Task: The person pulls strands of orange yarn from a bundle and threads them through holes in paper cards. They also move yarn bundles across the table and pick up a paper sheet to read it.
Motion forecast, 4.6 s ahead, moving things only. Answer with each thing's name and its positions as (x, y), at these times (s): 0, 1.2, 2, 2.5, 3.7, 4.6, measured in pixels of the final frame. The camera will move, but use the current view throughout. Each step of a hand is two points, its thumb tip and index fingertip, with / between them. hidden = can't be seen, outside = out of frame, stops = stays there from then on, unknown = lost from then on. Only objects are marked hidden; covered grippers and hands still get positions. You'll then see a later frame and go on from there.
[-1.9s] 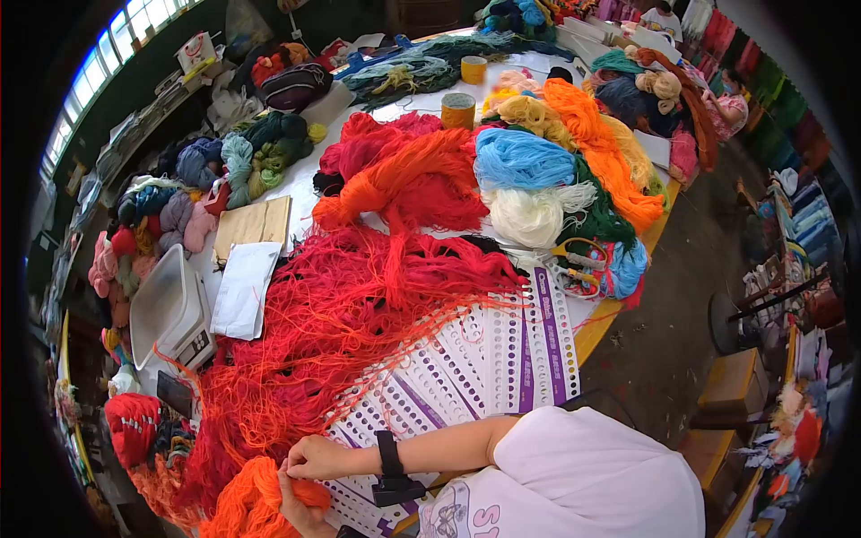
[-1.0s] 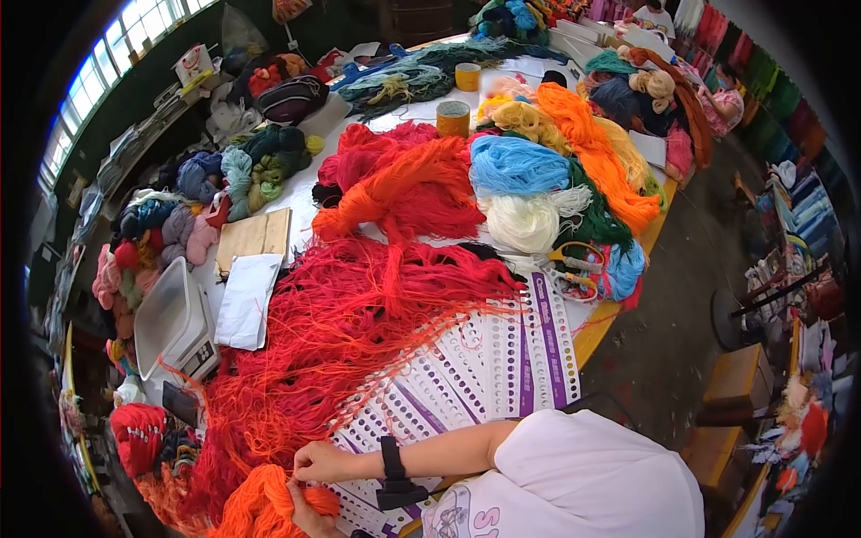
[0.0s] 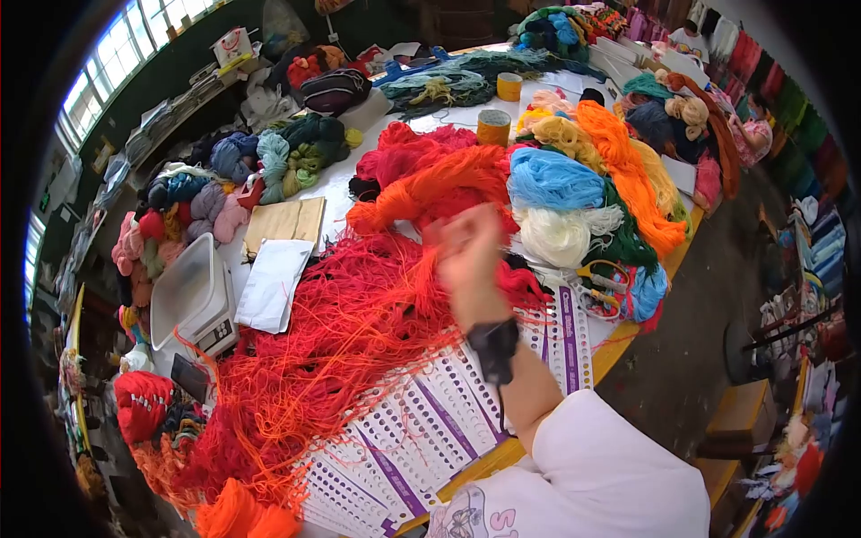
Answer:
bright orange yarn bundle: (242, 518) (255, 510) (266, 507) (260, 509) (261, 504) (241, 500)
left hand: outside (272, 475)/(291, 472) (315, 454)/(319, 456) (305, 457)/(314, 456) (308, 461)/(313, 455) (254, 459)/(261, 451)
right hand: (451, 225)/(445, 244) (308, 440)/(313, 440) (310, 439)/(313, 436) (313, 446)/(314, 440) (309, 445)/(319, 439) (254, 346)/(247, 315)

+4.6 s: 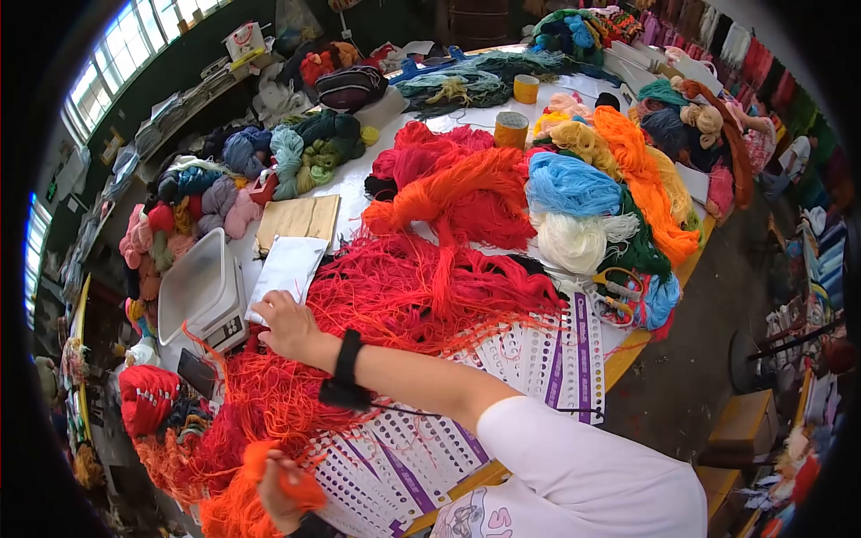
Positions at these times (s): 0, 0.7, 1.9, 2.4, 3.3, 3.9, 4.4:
bright orange yarn bundle: (249, 500) (257, 496) (251, 495) (256, 502) (247, 512) (271, 520) (272, 520)
white printed paper sheet: (287, 273) (288, 275) (300, 291) (352, 307) stops
left hand: (263, 459)/(271, 451) (290, 452)/(300, 448) (293, 455)/(302, 450) (295, 450)/(303, 445) (276, 475)/(287, 466) (294, 473)/(308, 451) (308, 476)/(312, 459)
right hand: (266, 345)/(260, 314) (294, 307)/(294, 298) (262, 281)/(261, 285) (370, 339)/(343, 333) (308, 307)/(311, 300) (320, 455)/(320, 459) (326, 446)/(324, 449)

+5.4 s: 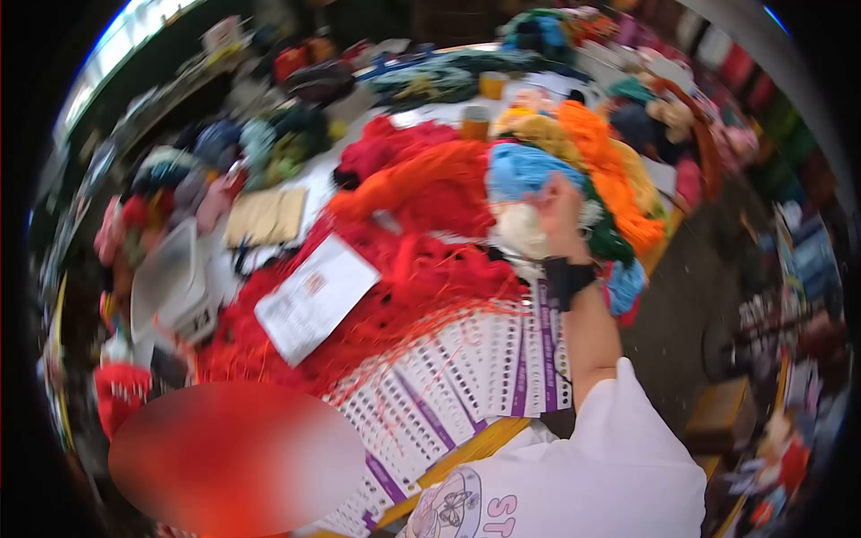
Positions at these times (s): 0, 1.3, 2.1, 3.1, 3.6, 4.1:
bright orange yarn bundle: hidden (320, 456) (288, 463) (258, 494) (234, 518) (235, 521)
left hand: (165, 533)/(172, 535) (298, 428)/(313, 417) (303, 428)/(306, 424) (255, 471)/(264, 470) (200, 513)/(210, 512) (215, 517)/(228, 519)
right hand: (549, 175)/(549, 183) (451, 166)/(445, 176) (329, 326)/(327, 335) (504, 138)/(510, 148) (391, 424)/(388, 420) (299, 409)/(300, 405)

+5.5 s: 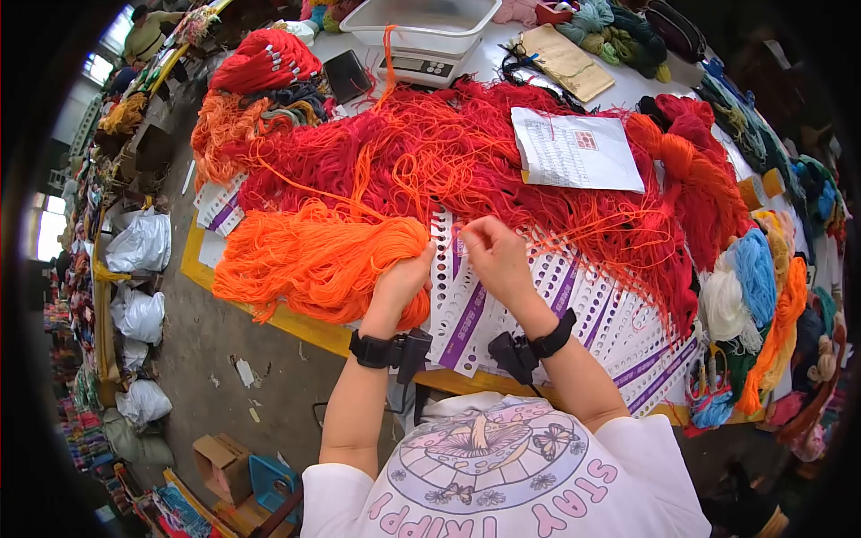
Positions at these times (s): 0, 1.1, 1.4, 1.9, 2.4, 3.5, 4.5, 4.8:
bright orange yarn bundle: (323, 265) (327, 263) (252, 229) (332, 253) (335, 249) (343, 249) stops
left hand: (430, 246)/(431, 270) (435, 247)/(433, 252) (196, 153)/(214, 157) (424, 224)/(454, 224) (438, 233)/(448, 225) (458, 244)/(464, 246) (462, 227)/(461, 229) (457, 240)/(454, 242)
right hand: (468, 231)/(470, 231) (464, 233)/(465, 234) (465, 233)/(465, 226) (450, 245)/(445, 245) (455, 242)/(451, 243) (497, 241)/(484, 234) (497, 237)/(494, 244) (493, 239)/(491, 244)

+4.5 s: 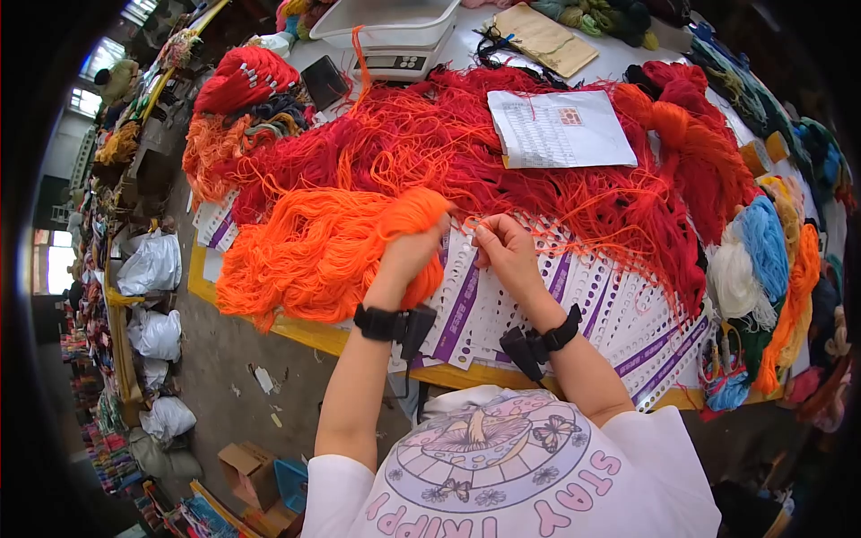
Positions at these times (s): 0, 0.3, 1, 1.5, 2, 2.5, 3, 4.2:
bright orange yarn bundle: (330, 256) (330, 257) (326, 258) (323, 257) (299, 237) (327, 255) (327, 257) (337, 252)
left hand: (445, 221)/(446, 222) (441, 234)/(440, 237) (440, 235)/(443, 237) (424, 227)/(427, 227) (258, 193)/(267, 197) (424, 225)/(451, 220) (421, 226)/(447, 220) (459, 241)/(458, 243)
right hand: (480, 228)/(478, 234) (476, 230)/(474, 235) (466, 241)/(468, 239) (462, 243)/(467, 241) (467, 228)/(474, 226) (444, 244)/(439, 243) (444, 244)/(441, 245) (478, 244)/(477, 244)

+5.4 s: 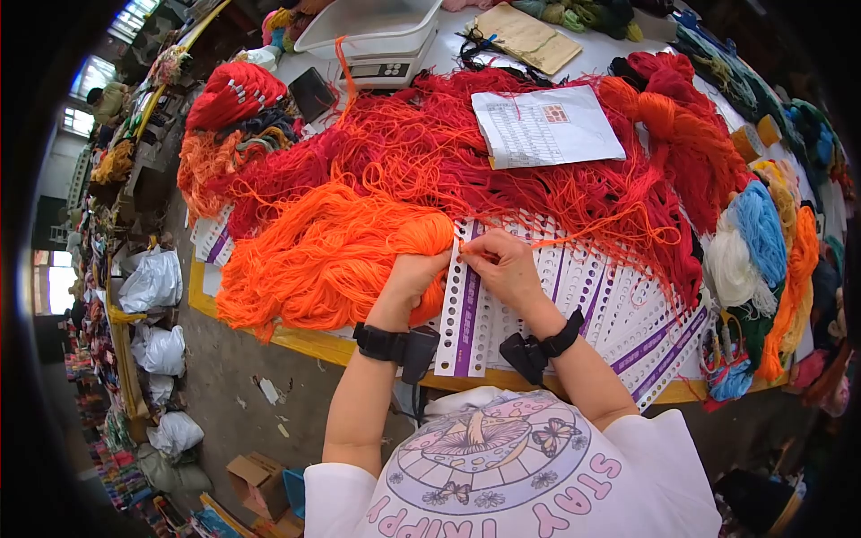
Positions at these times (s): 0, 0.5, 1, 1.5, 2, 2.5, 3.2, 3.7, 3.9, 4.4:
bright orange yarn bundle: (332, 258) (324, 259) (331, 256) (281, 242) (326, 266) (329, 265) (328, 265) (312, 269) (286, 270) (353, 266)
left hand: (455, 249)/(455, 242) (412, 241)/(425, 243) (445, 258)/(457, 252) (227, 187)/(233, 189) (433, 232)/(458, 226) (434, 232)/(455, 225) (442, 238)/(450, 226) (329, 245)/(335, 219) (210, 289)/(208, 266) (492, 250)/(497, 266)
right hand: (469, 254)/(470, 249) (467, 252)/(476, 254) (475, 245)/(486, 257) (478, 239)/(480, 230) (455, 249)/(450, 250) (466, 245)/(460, 241) (456, 251)/(453, 250) (583, 203)/(568, 196) (782, 264)/(777, 268) (509, 253)/(507, 249)

